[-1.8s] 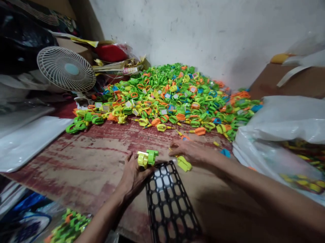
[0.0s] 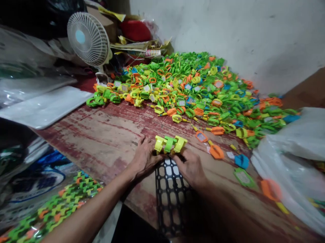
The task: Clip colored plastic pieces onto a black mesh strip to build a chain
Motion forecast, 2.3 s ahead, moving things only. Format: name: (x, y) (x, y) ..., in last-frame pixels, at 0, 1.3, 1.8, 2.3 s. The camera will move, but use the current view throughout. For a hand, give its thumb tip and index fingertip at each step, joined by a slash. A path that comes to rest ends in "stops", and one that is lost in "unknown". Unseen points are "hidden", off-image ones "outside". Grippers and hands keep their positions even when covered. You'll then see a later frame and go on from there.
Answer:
black plastic mesh rack: (174, 196) (175, 186) hidden hidden
orange plastic toy watch: (202, 136) (202, 136) (215, 118) (191, 145)
right hand: (174, 152)/(173, 156) (204, 128)/(196, 125) (207, 131)/(205, 134) (182, 151)/(179, 152)

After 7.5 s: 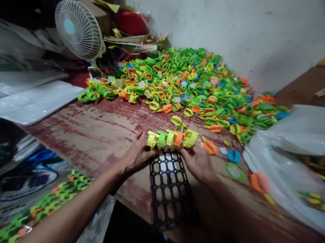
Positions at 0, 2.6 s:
yellow plastic toy watch: (176, 121) (197, 169)
right hand: (181, 147)/(180, 149) (190, 173)/(188, 174)

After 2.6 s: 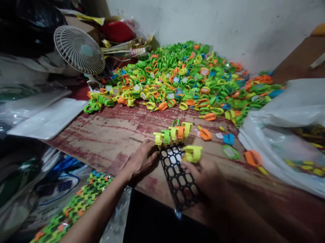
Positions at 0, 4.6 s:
yellow plastic toy watch: (192, 154) (158, 146)
left hand: (159, 152)/(164, 148) (160, 133)/(164, 126)
right hand: (187, 158)/(186, 160) (166, 150)/(166, 151)

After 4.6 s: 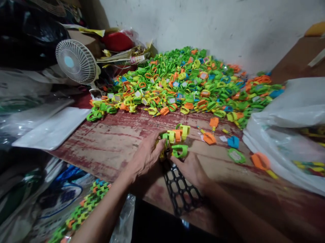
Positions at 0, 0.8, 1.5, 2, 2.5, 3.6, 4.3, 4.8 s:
black plastic mesh rack: (181, 186) (178, 190) hidden hidden (188, 176) stops
green plastic toy watch: (179, 151) (174, 148) hidden hidden (168, 146) stops
blue plastic toy watch: (233, 142) (233, 142) (233, 142) (233, 142) (230, 159) (209, 163) (208, 173) (217, 183)
small yellow stick: hidden hidden hidden hidden hidden (217, 159) (215, 171) (223, 180)
left hand: (164, 141)/(167, 132) (173, 151)/(167, 139) unknown
right hand: (171, 156)/(170, 157) (172, 159)/(166, 157) (206, 140)/(200, 143) (231, 136)/(238, 141) (231, 153)/(220, 148) (223, 159)/(217, 158) (223, 174)/(215, 177) (231, 181)/(222, 182)

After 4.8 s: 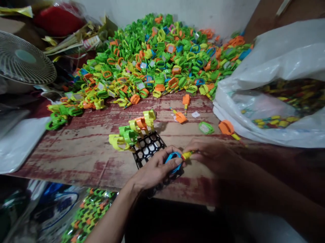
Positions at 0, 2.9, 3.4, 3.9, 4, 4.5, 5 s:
blue plastic toy watch: (174, 162) hidden hidden (180, 145) (180, 147) (179, 150) (179, 154)
small yellow stick: (187, 155) hidden (282, 161) stops
small yellow stick with blue tip: hidden hidden hidden (240, 116) (207, 132) (192, 139) (195, 144)
right hand: (190, 155)/(184, 158) (293, 130)/(276, 131) (257, 121)/(251, 121) (231, 118)/(233, 122) (211, 129)/(211, 130) (193, 139)/(190, 140) (193, 145)/(190, 145)

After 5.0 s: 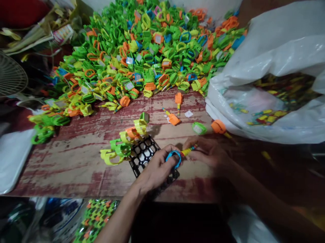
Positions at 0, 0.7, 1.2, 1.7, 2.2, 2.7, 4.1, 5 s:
black plastic mesh rack: (150, 163) (150, 163) (150, 163) (150, 163) (148, 176) (149, 176) (147, 179) (154, 170)
blue plastic toy watch: (174, 159) (177, 163) (169, 161) (151, 155) (133, 151) (130, 150) (130, 144) (128, 142)
small yellow stick with blue tip: (187, 151) (189, 155) (184, 157) hidden hidden hidden hidden hidden
orange plastic toy watch: (174, 119) (174, 119) (174, 119) (174, 119) (174, 119) (174, 119) (174, 119) (167, 115)
left hand: (180, 158)/(180, 160) (192, 160)/(184, 164) (179, 162)/(177, 166) (111, 148)/(111, 134) (128, 152)/(124, 127) (127, 151)/(126, 130) (133, 150)/(130, 128) (139, 144)/(137, 130)
right hand: (186, 153)/(183, 152) (191, 156)/(187, 158) (189, 155)/(181, 156) (159, 153)/(154, 154) (145, 150)/(145, 154) (143, 150)/(142, 152) (144, 153)/(135, 150) (174, 115)/(172, 113)

